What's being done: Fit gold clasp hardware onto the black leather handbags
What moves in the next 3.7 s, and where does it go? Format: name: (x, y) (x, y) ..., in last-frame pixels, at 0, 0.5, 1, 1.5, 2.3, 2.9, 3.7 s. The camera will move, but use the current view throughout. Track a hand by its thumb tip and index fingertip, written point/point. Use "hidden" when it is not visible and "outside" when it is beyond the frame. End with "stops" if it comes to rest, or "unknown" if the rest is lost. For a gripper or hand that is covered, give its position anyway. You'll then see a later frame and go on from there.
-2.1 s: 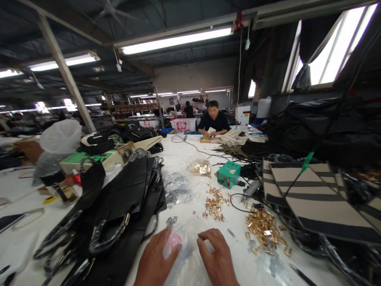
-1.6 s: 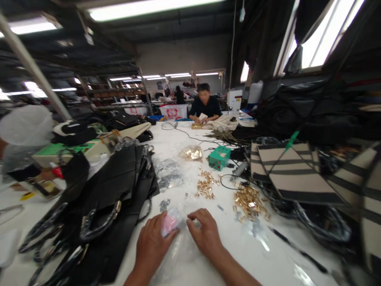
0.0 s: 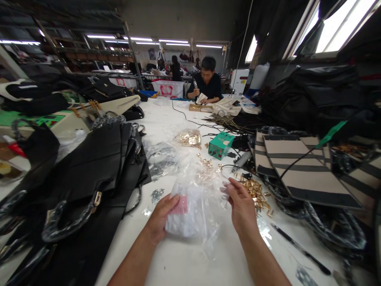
clear plastic bag with pink label: (192, 211) (188, 203) (193, 214) (193, 222) (169, 230) (160, 217) (160, 217)
white paper packet of clasps: hidden hidden hidden hidden (220, 198) (209, 182) (213, 195)
left hand: (181, 197)/(183, 197) (173, 193)/(176, 193) (186, 207)/(194, 204) (186, 207)/(194, 202) (169, 213)/(165, 209) (212, 179)/(213, 176) (214, 191)/(218, 185)
right hand: (229, 185)/(230, 180) (220, 192)/(223, 182) (215, 200)/(211, 205) (205, 220)/(206, 220) (240, 189)/(235, 187) (222, 204)/(220, 194) (221, 192)/(219, 189)

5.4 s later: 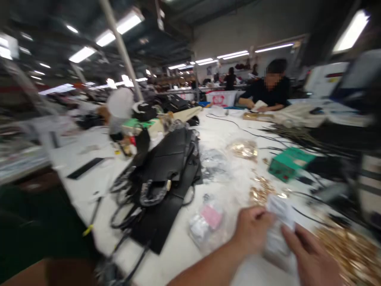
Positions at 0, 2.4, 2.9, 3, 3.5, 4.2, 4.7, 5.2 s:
white paper packet of clasps: (279, 230) hidden (267, 209) (269, 212) (281, 224) (289, 224) (302, 239) (303, 235)

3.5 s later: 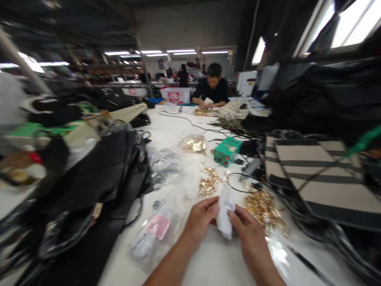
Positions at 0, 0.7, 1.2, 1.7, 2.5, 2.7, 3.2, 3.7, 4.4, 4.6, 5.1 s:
white paper packet of clasps: (225, 212) (230, 210) (239, 220) (239, 217) (227, 220) (232, 221) (283, 187) (306, 178) (267, 259) outside outside
left hand: (226, 208)/(228, 204) (227, 210)/(224, 213) (234, 223)/(233, 209) (239, 220)/(228, 199) (225, 205)/(221, 198) (230, 202)/(224, 195) (253, 182)/(255, 189) (275, 175)/(271, 183) (272, 255)/(268, 235) outside/(255, 263) outside
right hand: (233, 217)/(230, 210) (240, 208)/(236, 208) (257, 207)/(250, 206) (250, 211)/(253, 193) (233, 218)/(243, 195) (242, 213)/(241, 204) (319, 180)/(307, 176) (357, 176)/(343, 169) (263, 264)/(268, 240) outside/(252, 254) outside

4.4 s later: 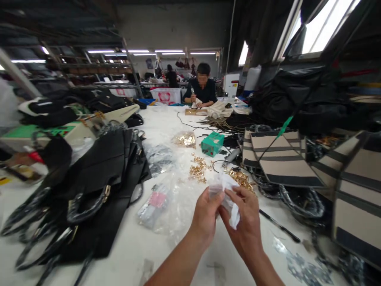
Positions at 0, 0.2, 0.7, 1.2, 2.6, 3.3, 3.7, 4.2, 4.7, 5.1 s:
clear plastic bag with pink label: (162, 205) (162, 205) (162, 205) (162, 205) (162, 205) (162, 205) (162, 205) (175, 220) (202, 212) (176, 206)
white paper packet of clasps: (225, 199) (219, 216) outside outside hidden hidden hidden hidden hidden hidden
left hand: (225, 193)/(226, 186) (216, 209)/(217, 201) outside/(182, 255) outside (163, 252)/(161, 237) (176, 227)/(178, 215) (169, 228)/(174, 220) (177, 246)/(162, 208) (192, 238)/(186, 212) (176, 200)/(176, 195)
right hand: (224, 204)/(227, 190) (214, 217)/(216, 198) (207, 271)/(205, 274) outside (226, 205)/(224, 207) (228, 182)/(226, 176) (200, 199)/(202, 186) (185, 206)/(184, 203) unknown

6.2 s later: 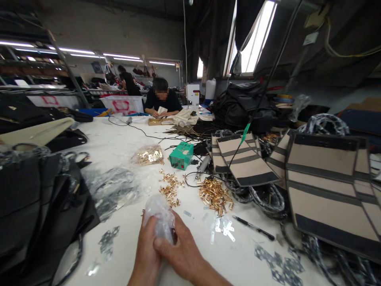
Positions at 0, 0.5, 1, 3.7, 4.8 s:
clear plastic bag with pink label: (160, 218) (180, 189) (190, 157) (134, 198) (134, 198)
left hand: (160, 213)/(158, 204) (167, 213)/(170, 210) (176, 216)/(180, 220) outside outside
right hand: (156, 242)/(163, 210) (189, 191)/(192, 186) (187, 163)/(192, 160) unknown

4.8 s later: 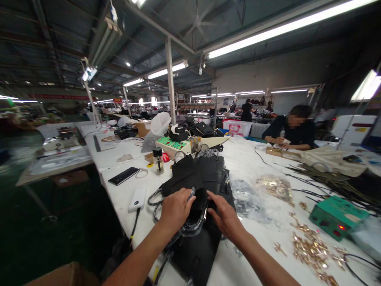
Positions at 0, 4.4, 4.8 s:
black leather handbag: (188, 179) outside outside
left hand: (194, 197)/(194, 197) outside outside

